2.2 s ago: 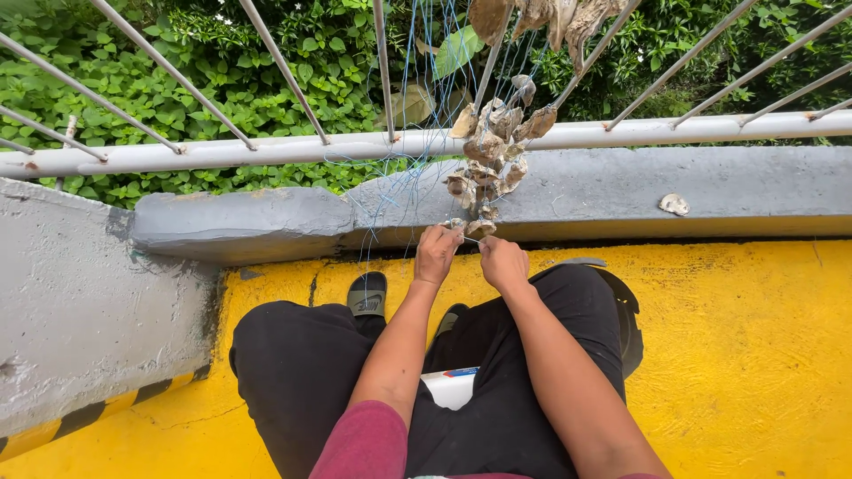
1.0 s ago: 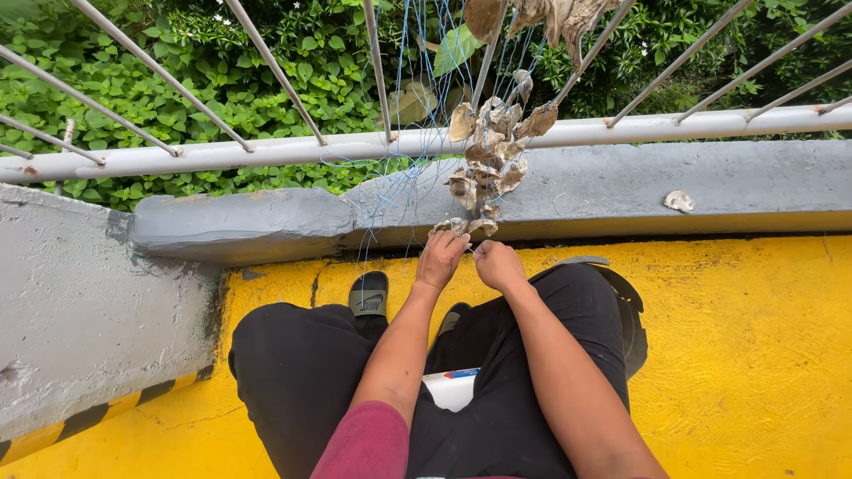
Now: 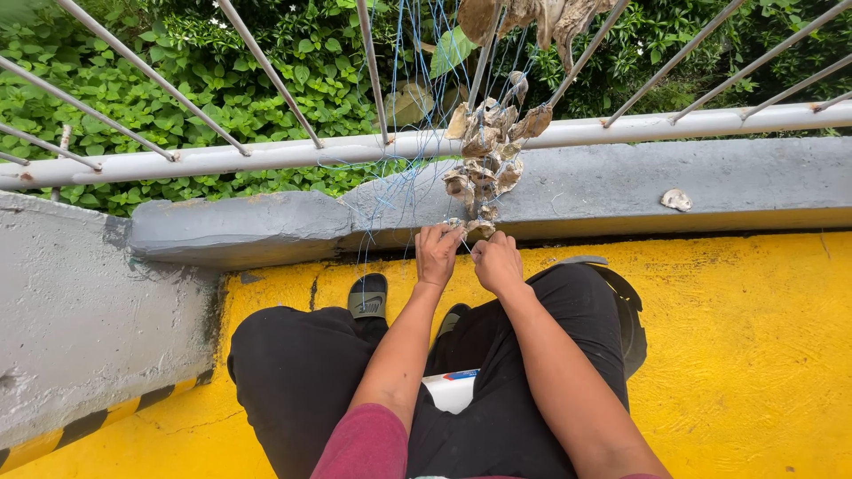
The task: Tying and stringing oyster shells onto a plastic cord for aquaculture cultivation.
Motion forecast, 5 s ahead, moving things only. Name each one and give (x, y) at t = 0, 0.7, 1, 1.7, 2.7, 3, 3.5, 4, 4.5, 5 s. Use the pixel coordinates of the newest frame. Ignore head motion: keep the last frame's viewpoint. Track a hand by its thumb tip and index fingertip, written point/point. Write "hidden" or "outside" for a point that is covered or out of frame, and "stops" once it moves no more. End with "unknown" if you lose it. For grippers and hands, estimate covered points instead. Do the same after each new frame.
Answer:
left hand: (460, 237)/(461, 231) (462, 241)/(460, 237) (461, 243)/(459, 238) (461, 241)/(462, 237) (460, 244)/(457, 239) (453, 245)/(455, 238) (458, 244)/(457, 238) (461, 243)/(460, 241) (455, 253)/(469, 239) (458, 253)/(470, 241)
right hand: (477, 254)/(476, 253) (477, 233)/(478, 230) (465, 231)/(469, 227) (461, 227)/(462, 222) (463, 232)/(462, 225) (454, 246)/(458, 234) (466, 237)/(466, 235) (476, 247)/(475, 248) (471, 260)/(472, 268) (466, 259)/(468, 262)

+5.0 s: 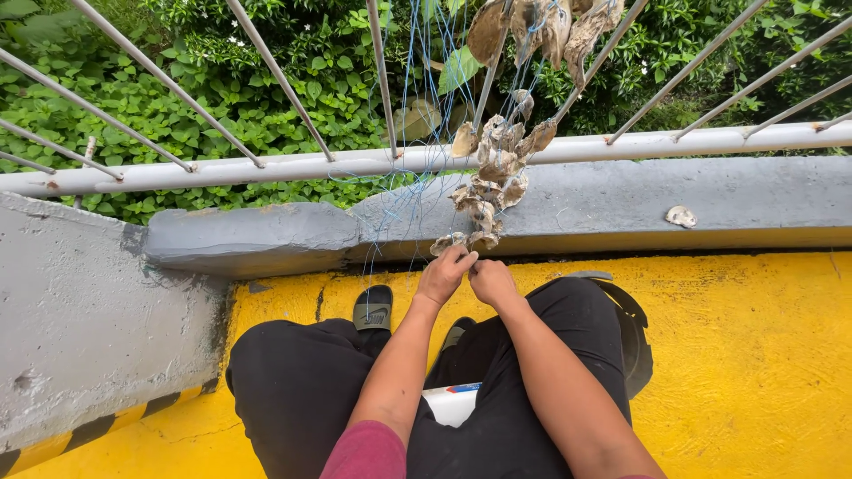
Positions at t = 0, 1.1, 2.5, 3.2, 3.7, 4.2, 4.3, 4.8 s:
right hand: (471, 271)/(474, 273) (476, 261)/(477, 267) (479, 266)/(481, 267) (479, 265)/(478, 265) (478, 269)/(477, 268) (483, 259)/(486, 260) (489, 252)/(490, 249) (473, 248)/(473, 241)

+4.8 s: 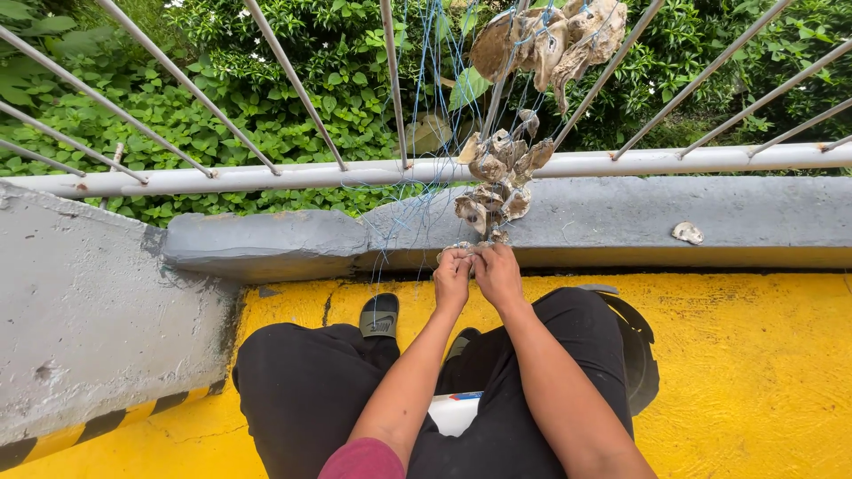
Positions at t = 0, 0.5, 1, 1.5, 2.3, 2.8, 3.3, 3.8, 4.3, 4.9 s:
left hand: (468, 258)/(466, 254) (471, 259)/(472, 255) (473, 263)/(472, 257) (471, 260)/(469, 258) (471, 262)/(469, 262) (476, 263)/(474, 259) (472, 267)/(469, 266) (473, 276)/(473, 275) (479, 270)/(476, 270) (484, 280)/(476, 286)
right hand: (476, 256)/(476, 250) (473, 256)/(473, 245) (474, 252)/(476, 250) (474, 251)/(476, 252) (475, 251)/(477, 250) (480, 249)/(482, 249) (475, 247)/(474, 249) (483, 242)/(481, 246) stops

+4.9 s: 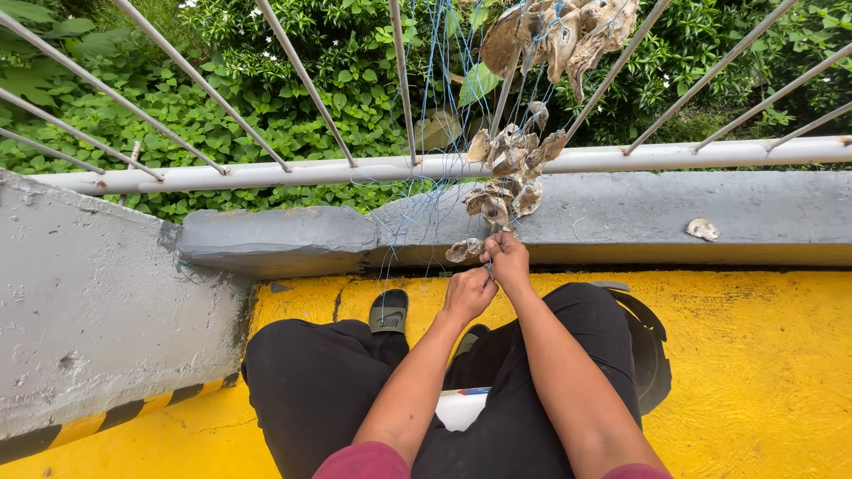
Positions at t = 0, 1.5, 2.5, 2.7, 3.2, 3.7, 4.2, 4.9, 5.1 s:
blue plastic cord: hidden hidden hidden hidden hidden hidden (443, 104) outside outside
left hand: (493, 278)/(484, 284) (491, 264)/(488, 261) (481, 255)/(483, 256) (478, 254)/(479, 256) (484, 260)/(484, 259) (485, 257)/(483, 255) (445, 113)/(457, 112) outside outside
right hand: (489, 240)/(486, 242) (491, 243)/(491, 244) (507, 247)/(510, 242) (479, 274)/(492, 270) (487, 268)/(489, 272) (483, 280)/(502, 262) (497, 287)/(503, 279) (478, 298)/(486, 295) (477, 298)/(486, 294)

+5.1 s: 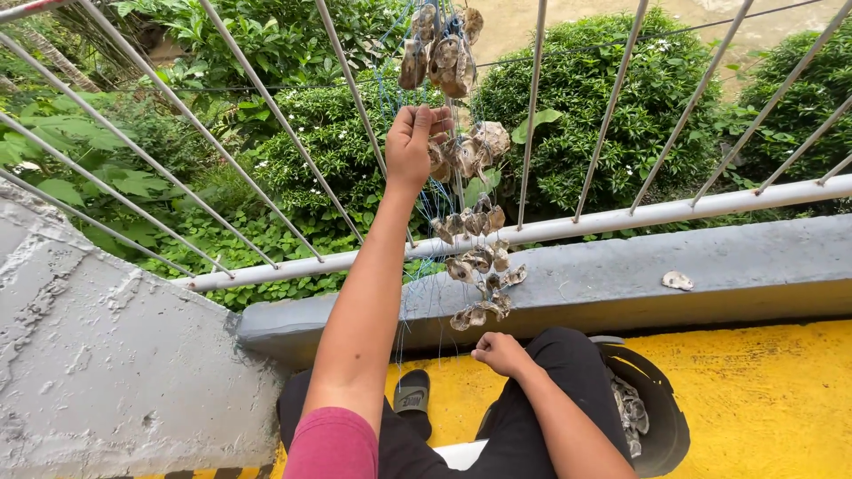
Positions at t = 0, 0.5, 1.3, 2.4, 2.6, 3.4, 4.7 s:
blue plastic cord: (434, 126) (444, 118) (444, 118) (436, 120) (401, 92) (364, 67) (343, 73)
left hand: (423, 108)/(433, 119) (446, 113)/(439, 106) (451, 126)/(442, 113) (451, 130)/(455, 119) (397, 101)/(402, 88) (361, 61)/(364, 78) (335, 56)/(339, 69)
right hand: (472, 353)/(482, 352) (472, 355)/(480, 352) (472, 356)/(480, 354) (435, 119)/(445, 96) (439, 117)/(452, 97) (459, 108)/(463, 92) (462, 115)/(467, 101)

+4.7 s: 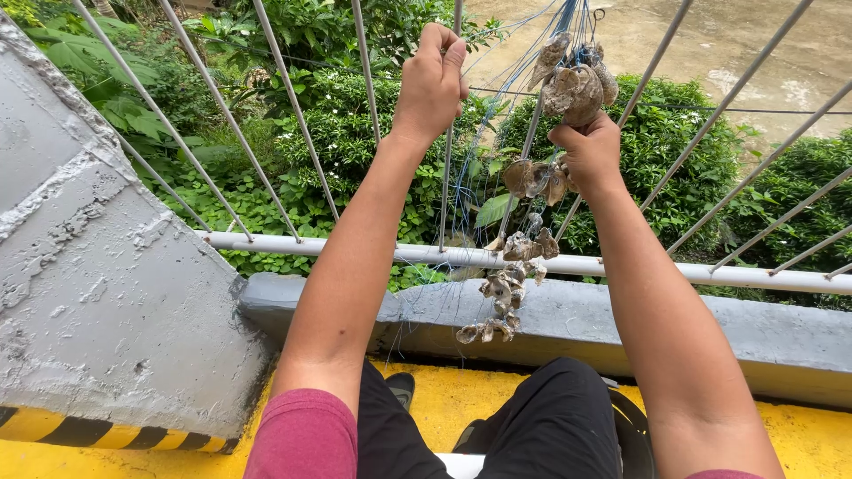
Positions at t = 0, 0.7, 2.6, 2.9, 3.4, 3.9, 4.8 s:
blue plastic cord: (463, 60) (482, 83) (498, 330) (485, 358) (483, 327) (520, 320) (513, 314)
left hand: (463, 41)/(460, 54) (489, 84)/(478, 92) unknown
right hand: (552, 130)/(561, 118) (554, 131)/(563, 121) (497, 351)/(486, 368) (462, 442)/(453, 456) (626, 411)/(628, 412) (567, 457)/(582, 444) (587, 468)/(585, 448)

